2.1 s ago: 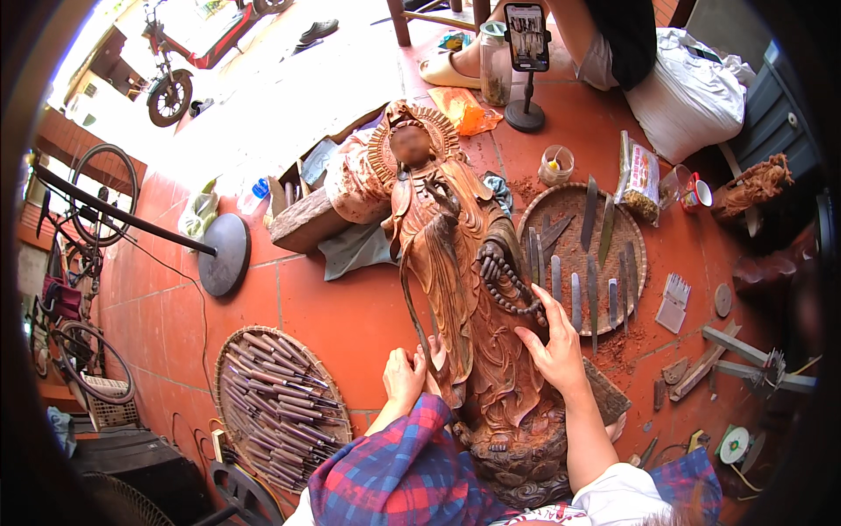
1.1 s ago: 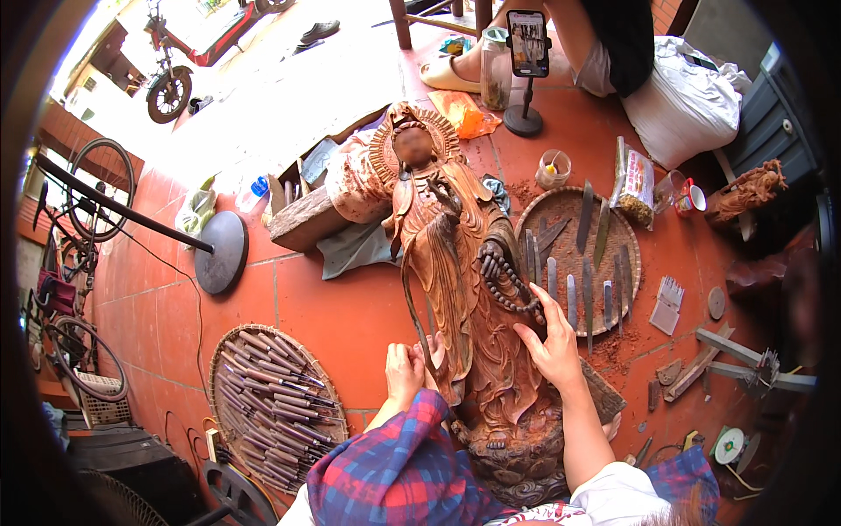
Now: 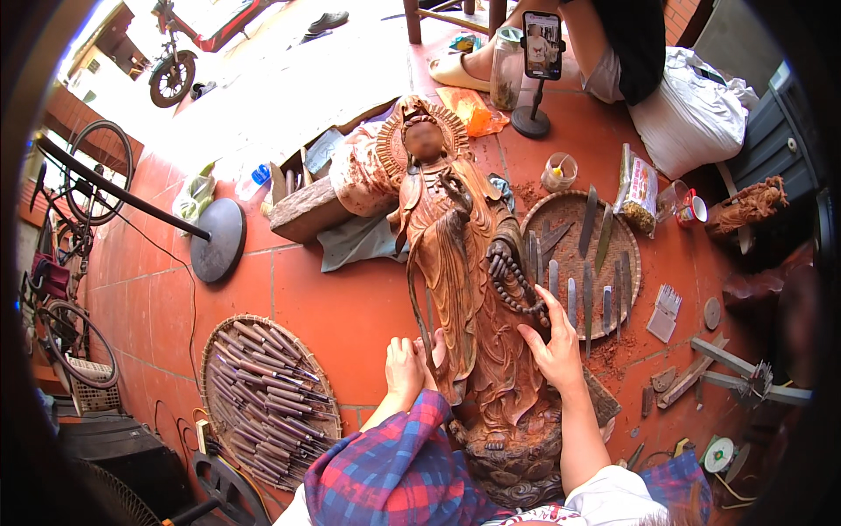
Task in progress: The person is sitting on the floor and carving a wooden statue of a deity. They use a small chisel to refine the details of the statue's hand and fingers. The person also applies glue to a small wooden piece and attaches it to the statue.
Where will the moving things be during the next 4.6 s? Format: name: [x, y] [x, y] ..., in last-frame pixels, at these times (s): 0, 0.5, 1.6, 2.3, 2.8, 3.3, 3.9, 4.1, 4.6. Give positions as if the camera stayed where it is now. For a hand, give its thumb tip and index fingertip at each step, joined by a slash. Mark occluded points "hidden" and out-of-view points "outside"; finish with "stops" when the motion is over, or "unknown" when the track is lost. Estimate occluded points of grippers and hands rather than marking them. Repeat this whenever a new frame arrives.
left hand: [417, 348]/[411, 349] [420, 346]/[415, 345] [423, 341]/[415, 343] [443, 333]/[422, 342] [423, 343]/[417, 342] stops

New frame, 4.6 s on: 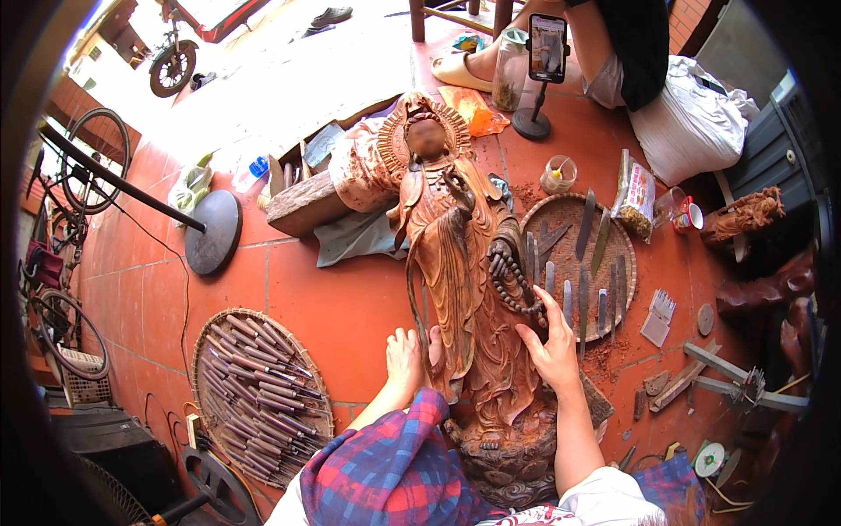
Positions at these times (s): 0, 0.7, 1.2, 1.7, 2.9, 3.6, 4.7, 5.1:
left hand: [417, 343]/[411, 342] [417, 343]/[412, 342] [414, 344]/[409, 343] [421, 343]/[414, 343] [417, 342]/[410, 342] [420, 343]/[413, 343] [416, 344]/[409, 341] [407, 357]/[401, 353]

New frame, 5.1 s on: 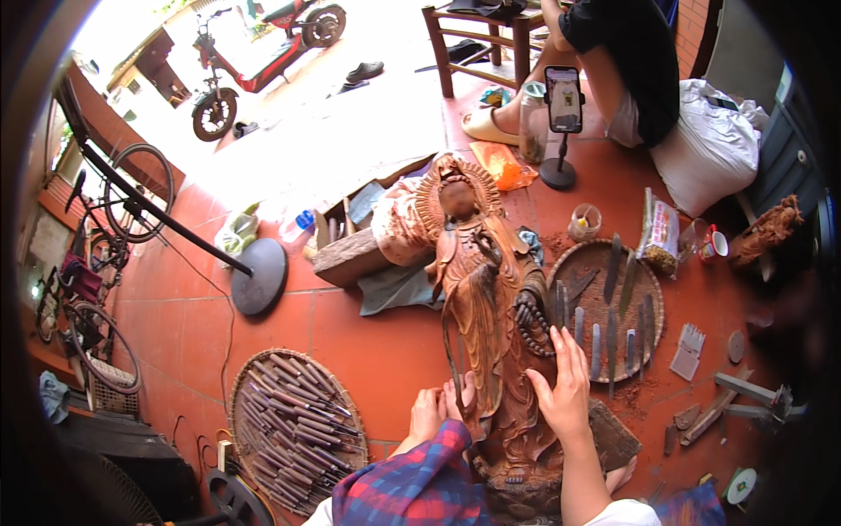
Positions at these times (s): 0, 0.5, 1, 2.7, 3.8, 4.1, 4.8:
left hand: [446, 400]/[439, 396] [440, 415]/[436, 415] [437, 410]/[439, 408] [438, 406]/[446, 403] [436, 408]/[445, 404] [432, 408]/[440, 407] [436, 404]/[440, 400]

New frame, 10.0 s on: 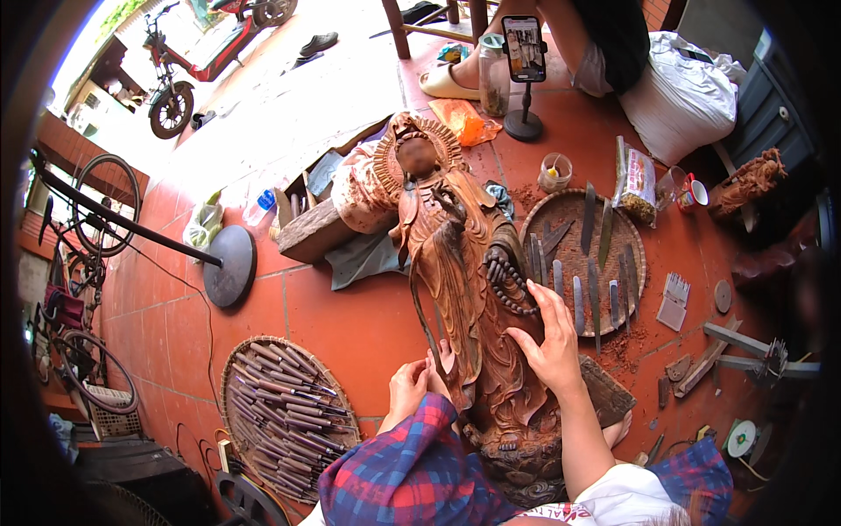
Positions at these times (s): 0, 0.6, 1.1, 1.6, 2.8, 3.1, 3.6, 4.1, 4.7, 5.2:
left hand: [426, 370]/[424, 363] [421, 380]/[426, 381] [419, 379]/[427, 378] [418, 382]/[426, 380] [420, 382]/[428, 378] [422, 380]/[429, 377] [419, 373]/[425, 371] [420, 367]/[418, 368] [416, 369]/[420, 383] [408, 384]/[413, 396]

